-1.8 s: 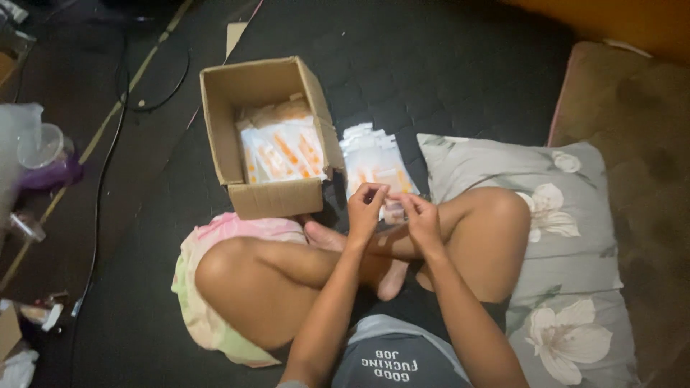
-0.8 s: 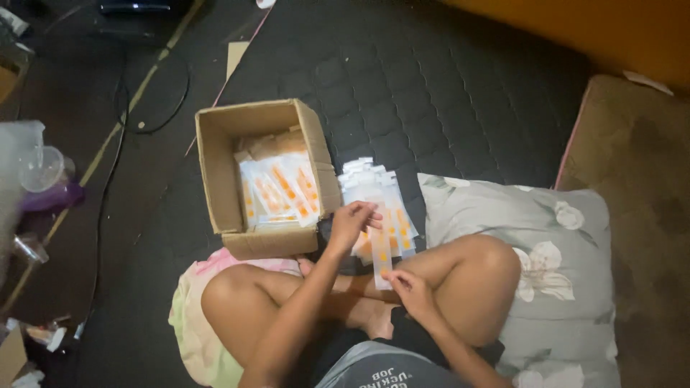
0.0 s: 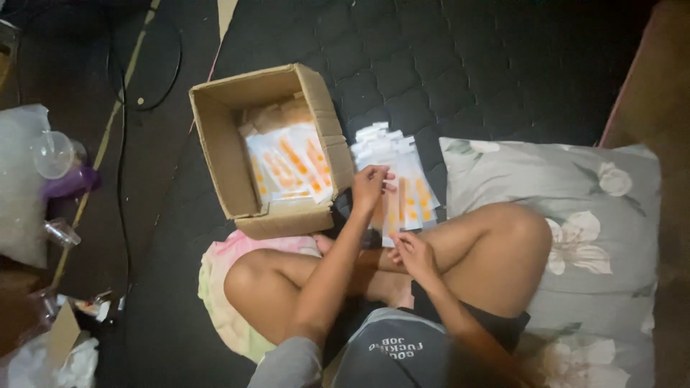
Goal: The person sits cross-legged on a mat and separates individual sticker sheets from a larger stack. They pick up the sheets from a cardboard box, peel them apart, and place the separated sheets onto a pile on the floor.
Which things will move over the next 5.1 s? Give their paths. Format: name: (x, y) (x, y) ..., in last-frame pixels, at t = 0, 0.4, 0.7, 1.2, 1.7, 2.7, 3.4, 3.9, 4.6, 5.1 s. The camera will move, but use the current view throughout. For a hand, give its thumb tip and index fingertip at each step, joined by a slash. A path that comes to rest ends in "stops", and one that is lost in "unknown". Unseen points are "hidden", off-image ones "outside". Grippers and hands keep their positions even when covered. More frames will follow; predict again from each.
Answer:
translucent sticker sheet with orange print: (391, 207) (385, 198) (374, 194) hidden hidden hidden hidden hidden hidden hidden
translucent sticker sheet with orange print: hidden hidden hidden hidden hidden (377, 195) (405, 220) (378, 208) stops
left hand: (386, 169)/(388, 170) (392, 171)/(372, 160) (364, 183)/(366, 176) (287, 179)/(288, 175) (286, 172)/(287, 169) (332, 206)/(330, 197) (361, 226)/(359, 222) (330, 219)/(330, 220) (327, 210)/(327, 211) (324, 209)/(324, 210)
right hand: (395, 242)/(390, 235) (379, 250)/(394, 226) (381, 238)/(385, 223) (298, 180)/(300, 181) (292, 159)/(296, 162) (398, 189)/(405, 183) (365, 226)/(366, 223) (413, 204)/(417, 202) (432, 205)/(435, 202) (430, 206)/(433, 201)

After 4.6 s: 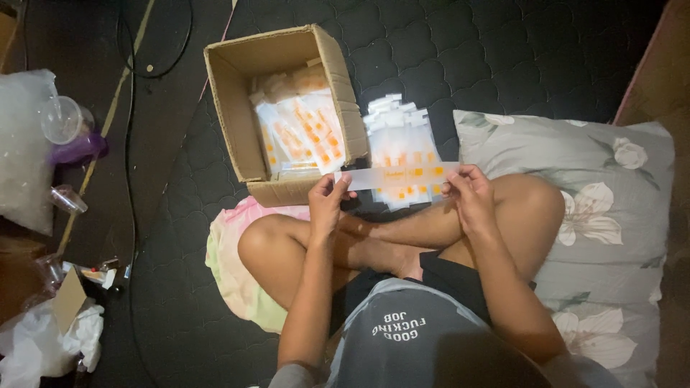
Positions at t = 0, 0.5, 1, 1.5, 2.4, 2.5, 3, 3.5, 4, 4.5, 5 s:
translucent sticker sheet with orange print: (397, 176) (396, 175) (412, 183) (403, 204) (387, 190) (386, 191) (389, 188) (390, 190) (414, 186) (442, 198) (404, 178)
left hand: (346, 177)/(345, 179) (344, 174)/(344, 176) (367, 208)/(369, 202) (395, 189)/(394, 185) (376, 141)/(377, 141) (377, 141)/(378, 141) (375, 138)/(377, 138) (374, 140)/(376, 141) (358, 190)/(356, 186) (383, 199)/(382, 193) (347, 182)/(348, 181)
right hand: (451, 175)/(454, 172) (449, 176)/(452, 171) (456, 161)/(460, 158) (402, 186)/(404, 171) (399, 228)/(396, 206) (398, 230)/(396, 209) (401, 225)/(401, 202) (403, 227)/(403, 207) (459, 181)/(460, 181) (388, 191)/(393, 187) (421, 177)/(425, 178)

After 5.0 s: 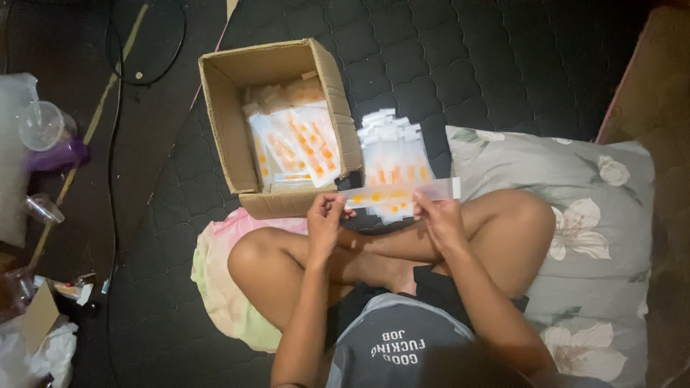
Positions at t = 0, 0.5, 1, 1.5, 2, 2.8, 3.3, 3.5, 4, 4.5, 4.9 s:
translucent sticker sheet with orange print: (398, 194) (390, 193) (397, 192) (397, 187) (399, 187) (419, 190) (390, 194) (385, 201) (386, 190) (388, 191) (392, 204)
left hand: (341, 198)/(342, 197) (333, 194)/(332, 192) (341, 190)/(339, 188) (341, 187)/(339, 186) (342, 187)/(341, 185) (386, 221)/(389, 210) (378, 180)/(377, 180) (368, 159)/(366, 159) (373, 145)/(371, 145) (376, 145)/(374, 145) (379, 153)/(377, 154)
right hand: (414, 193)/(418, 194) (437, 195)/(440, 191) (443, 194)/(445, 190) (443, 190)/(446, 189) (445, 188)/(449, 188) (422, 183)/(434, 165) (396, 203)/(403, 181) (397, 220)/(398, 207) (402, 235)/(403, 222) (401, 236)/(402, 223) (401, 247)/(403, 246)

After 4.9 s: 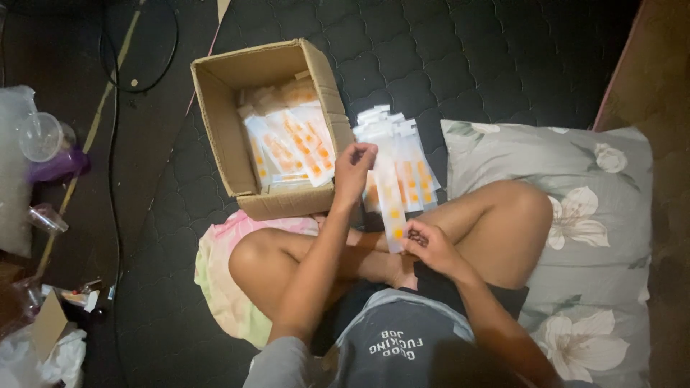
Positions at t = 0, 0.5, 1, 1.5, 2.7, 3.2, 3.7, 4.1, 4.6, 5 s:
translucent sticker sheet with orange print: (389, 198) (397, 206) (418, 217) (399, 203) (393, 202) (397, 195) (426, 203) (436, 212) (410, 198) (406, 193)
left hand: (374, 148)/(372, 148) (384, 198)/(385, 197) (402, 194)/(402, 182) (388, 160)/(388, 162) (376, 156)/(377, 159) (364, 160)/(364, 160) (368, 204)/(370, 201) (379, 210)/(382, 208) (354, 197)/(357, 198) (354, 195)/(355, 197)
right hand: (399, 240)/(401, 239) (406, 218)/(412, 218) (417, 194)/(413, 189) (407, 212)/(420, 198) (411, 243)/(424, 241) (439, 225)/(449, 224) (441, 209)/(443, 212) (390, 207)/(391, 211) (432, 195)/(431, 197) (437, 190)/(426, 191)

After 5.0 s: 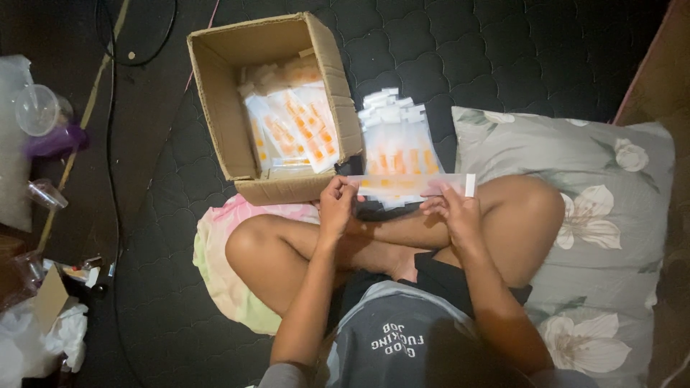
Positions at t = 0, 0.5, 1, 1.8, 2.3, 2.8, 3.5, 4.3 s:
translucent sticker sheet with orange print: (410, 185) (408, 184) (405, 184) (420, 205) (403, 191) (388, 188) (382, 174) (378, 171)
left hand: (355, 186)/(357, 187) (353, 183)/(355, 185) (353, 187)/(354, 189) (382, 190)/(386, 181) (395, 180)/(401, 178) (377, 150)/(382, 146) (374, 138)/(377, 134) (363, 136)/(368, 133)
right hand: (443, 184)/(431, 184) (441, 182)/(431, 184) (441, 179)/(435, 185) (422, 176)/(423, 181) (400, 192)/(402, 188) (395, 213)/(398, 202) (396, 228)/(397, 212) (401, 222)/(402, 213)

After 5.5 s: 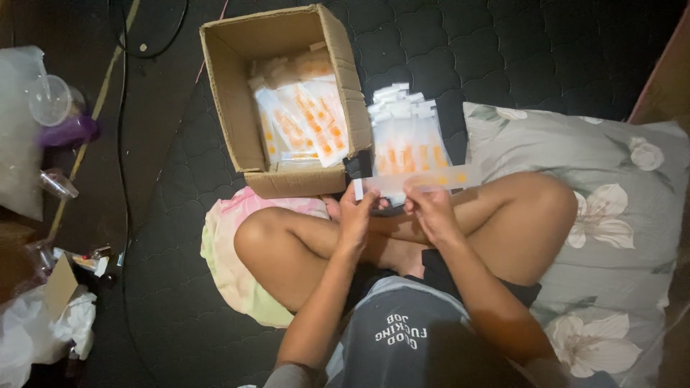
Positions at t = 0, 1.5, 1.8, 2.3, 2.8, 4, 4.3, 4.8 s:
translucent sticker sheet with orange print: (417, 182) (395, 175) (394, 175) (399, 177) (431, 210) (405, 176) stops
left hand: (377, 191)/(374, 189) (352, 181)/(352, 182) (352, 181)/(351, 182) (357, 183)/(356, 185) (406, 240)/(410, 227) (389, 133)/(387, 135) stops
right hand: (403, 184)/(407, 188) (443, 179)/(447, 177) (443, 181)/(447, 177) (445, 180)/(450, 178) (455, 173)/(459, 170) (421, 213)/(422, 200) (421, 218)/(421, 204) (418, 216)/(418, 207)

